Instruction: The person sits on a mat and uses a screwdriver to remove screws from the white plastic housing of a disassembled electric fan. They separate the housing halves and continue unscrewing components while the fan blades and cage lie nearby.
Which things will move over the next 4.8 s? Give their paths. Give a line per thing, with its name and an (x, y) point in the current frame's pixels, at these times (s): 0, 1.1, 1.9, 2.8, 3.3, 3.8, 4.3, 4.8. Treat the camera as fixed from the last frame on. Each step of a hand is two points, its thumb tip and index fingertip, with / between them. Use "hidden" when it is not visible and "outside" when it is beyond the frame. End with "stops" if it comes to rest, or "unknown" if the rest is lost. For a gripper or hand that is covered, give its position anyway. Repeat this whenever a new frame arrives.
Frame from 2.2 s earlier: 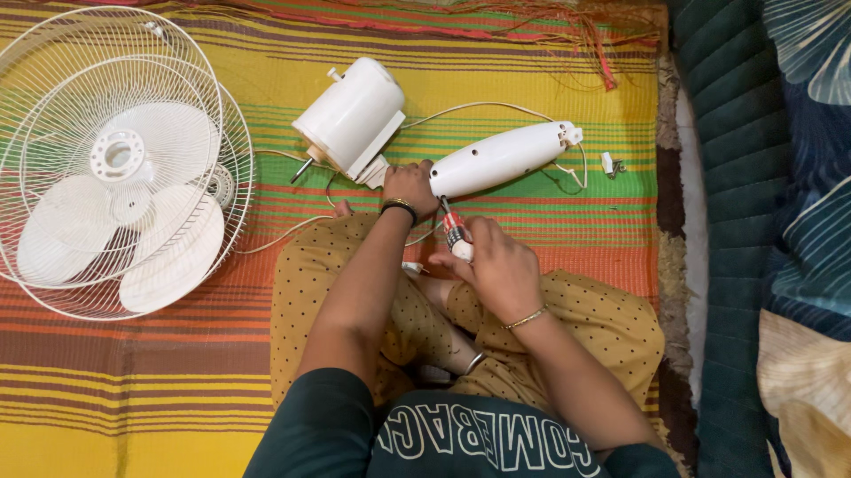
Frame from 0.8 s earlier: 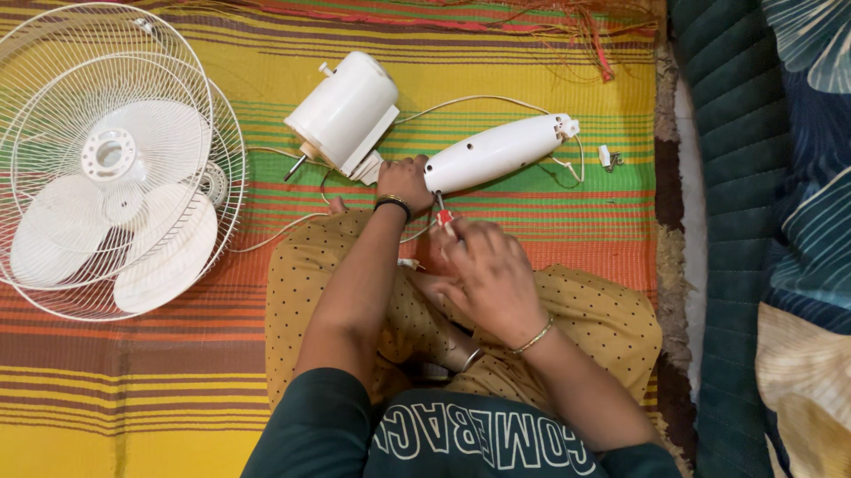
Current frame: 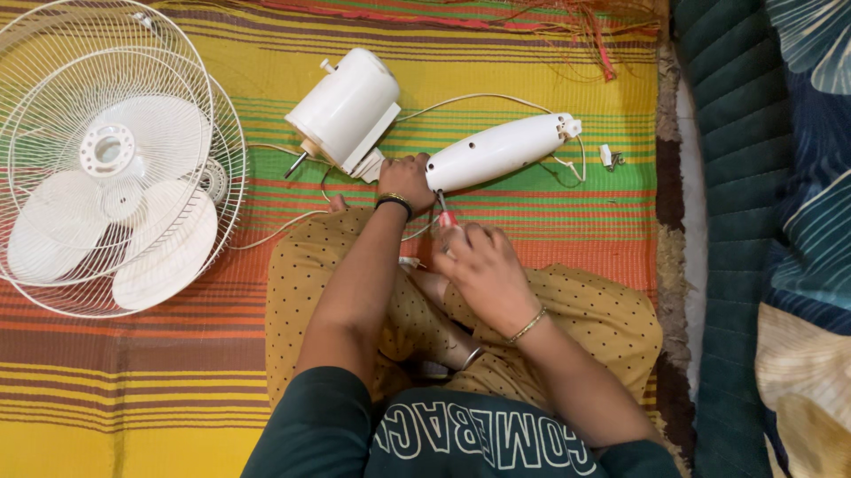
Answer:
red and white handled screwdriver: (448, 220) (448, 220) (484, 221) (457, 211) (437, 208) (446, 217) (437, 217) hidden
right hand: (447, 268)/(440, 242) (447, 272)/(436, 253) (497, 249)/(495, 236) (461, 238)/(459, 224) (429, 234)/(439, 217) (427, 229)/(464, 232) (437, 227)/(447, 214) (432, 250)/(456, 208)

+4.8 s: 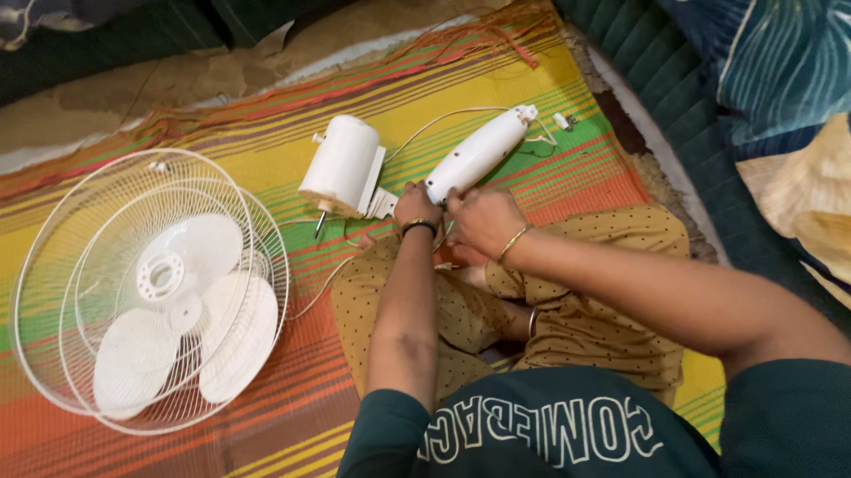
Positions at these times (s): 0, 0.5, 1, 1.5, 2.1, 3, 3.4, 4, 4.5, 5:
red and white handled screwdriver: hidden hidden hidden hidden hidden (455, 202) (460, 207) (447, 199) (449, 197) (469, 191)
right hand: (456, 239)/(461, 200) (450, 241)/(448, 215) (453, 229)/(457, 214) (460, 231)/(460, 206) (455, 238)/(452, 220) (457, 246)/(455, 221) (463, 227)/(465, 210) (456, 246)/(441, 204) (460, 234)/(456, 168) (485, 210)/(477, 191)

